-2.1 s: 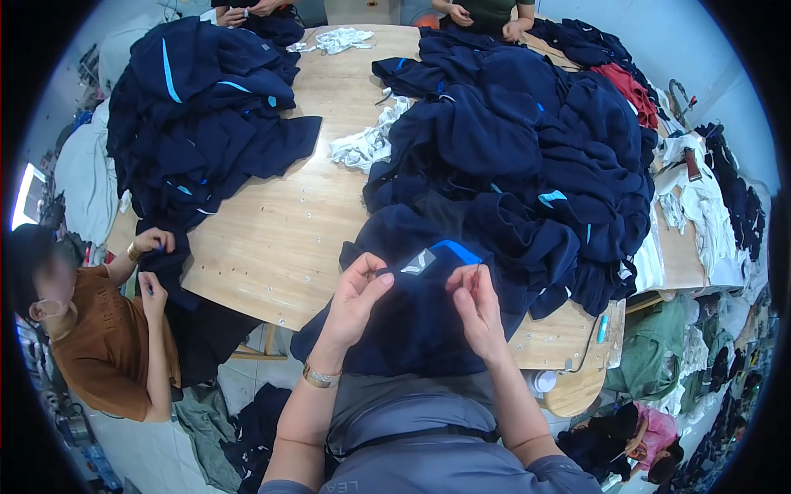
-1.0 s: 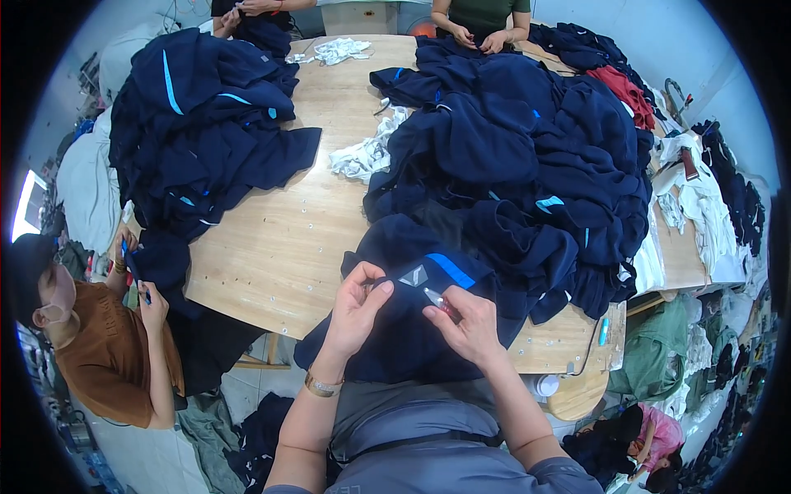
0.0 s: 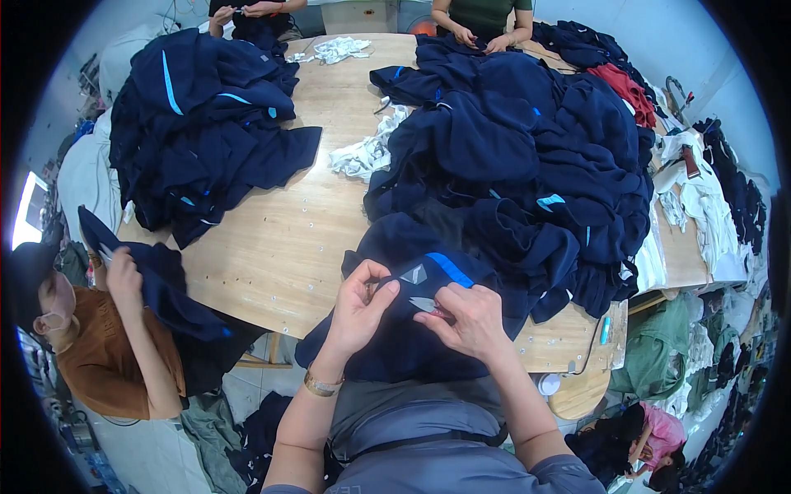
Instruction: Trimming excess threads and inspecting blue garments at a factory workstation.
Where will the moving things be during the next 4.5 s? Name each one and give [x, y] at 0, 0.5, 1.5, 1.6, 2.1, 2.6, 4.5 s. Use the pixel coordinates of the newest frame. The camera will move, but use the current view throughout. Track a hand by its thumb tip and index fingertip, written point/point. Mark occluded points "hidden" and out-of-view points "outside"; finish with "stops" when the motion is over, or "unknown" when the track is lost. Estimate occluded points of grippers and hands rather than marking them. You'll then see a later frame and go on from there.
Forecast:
navy garment with blue stripe: [403, 311] [402, 312] [296, 246] [260, 252] [397, 266] [386, 274] [400, 264]
red thread snips: [430, 308] [435, 288] [550, 48] [626, 27] [544, 208] [489, 276] hidden
left hand: [396, 285]/[391, 283] [393, 273]/[389, 270] [100, 274]/[104, 268] [71, 286]/[65, 286] [313, 293]/[301, 291] [362, 301]/[352, 312] [370, 306]/[388, 320]
right hand: [418, 318]/[446, 312] [411, 307]/[428, 286] [480, 56]/[506, 54] [564, 16]/[579, 18] [520, 210]/[539, 207] [466, 270]/[483, 275] [423, 307]/[445, 307]

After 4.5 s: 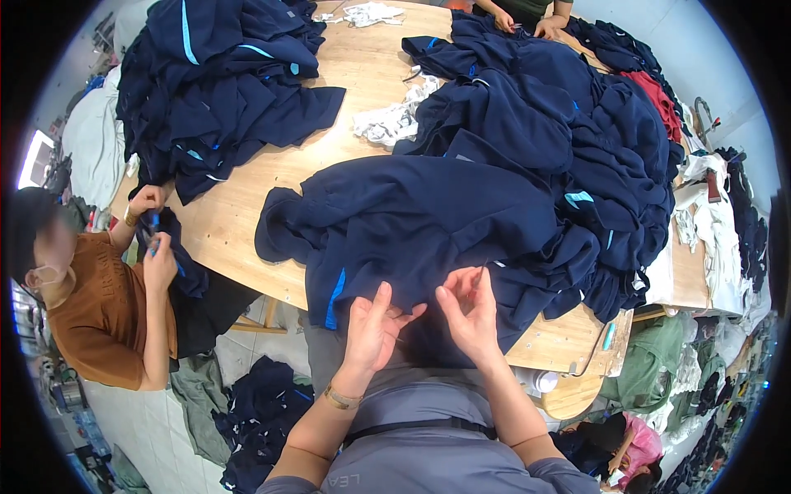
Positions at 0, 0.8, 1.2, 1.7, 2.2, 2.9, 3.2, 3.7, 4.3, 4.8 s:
red thread snips: hidden [430, 302] [426, 306] [441, 302] [479, 274] [485, 268] [481, 268] [463, 279] [440, 293] [441, 292]
left hand: [383, 283]/[401, 299] [378, 289]/[400, 289] [378, 288]/[401, 292] [372, 292]/[397, 298] [397, 288]/[399, 282] [389, 261]/[396, 275] [393, 257]/[401, 272] [410, 267]/[400, 264] stops
right hand: [439, 289]/[462, 292] [416, 310]/[441, 314] [415, 312]/[443, 316] [419, 309]/[443, 304] [443, 289]/[462, 285] [445, 279]/[466, 280] [444, 272]/[465, 277] [447, 282]/[468, 280] [434, 301]/[456, 300] [435, 301]/[459, 300]

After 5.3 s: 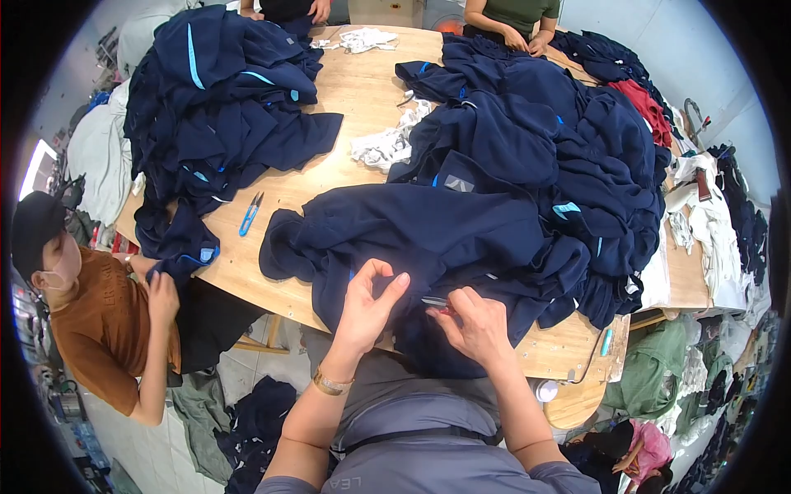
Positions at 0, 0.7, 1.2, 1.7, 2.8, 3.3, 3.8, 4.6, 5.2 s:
navy garment with blue stripe: [420, 257] [421, 255] [423, 255] [406, 263] [400, 270] [403, 259] stops
red thread snips: [439, 305] [440, 304] [440, 305] [467, 246] [505, 250] [461, 289] [407, 333] [419, 307] [415, 309]
left hand: [407, 278]/[395, 281] [410, 279]/[395, 281] [415, 285]/[398, 286] [371, 249]/[354, 240] [348, 305]/[358, 307] [355, 300]/[366, 301] [386, 304]/[384, 305] [369, 291]/[375, 291] [373, 299]/[375, 298]
right hand: [435, 312]/[455, 311] [427, 312]/[451, 313] [426, 314]/[452, 315] [435, 254]/[456, 259] [476, 250]/[492, 257] [400, 316]/[413, 312] [414, 321]/[409, 314] [405, 318]/[428, 314] [406, 319]/[425, 313]

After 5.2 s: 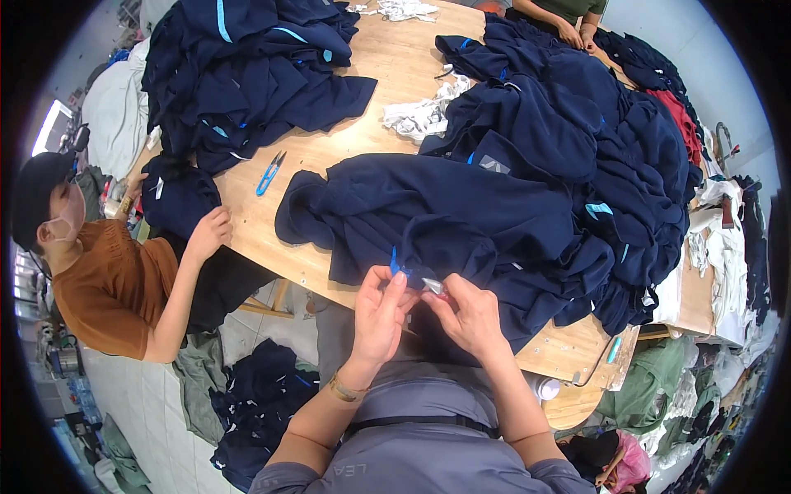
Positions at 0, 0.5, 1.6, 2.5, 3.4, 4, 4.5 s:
navy garment with blue stripe: [439, 237] [443, 239] [443, 243] [451, 253] [439, 247] [444, 258] [443, 259]
red thread snips: [438, 290] [484, 269] [557, 275] [602, 285] [589, 279] [523, 261] [475, 261]
left hand: [397, 275]/[399, 275] [408, 268]/[404, 258] [336, 192]/[330, 198] [381, 223]/[349, 207] [333, 176]/[355, 171] [433, 311]/[431, 299] [375, 296]/[383, 330]
right hand: [428, 300]/[448, 295] [447, 279]/[467, 282] [522, 282]/[538, 280] [584, 276]/[590, 279] [585, 264]/[594, 266] [500, 266]/[517, 264] [468, 278]/[482, 266]

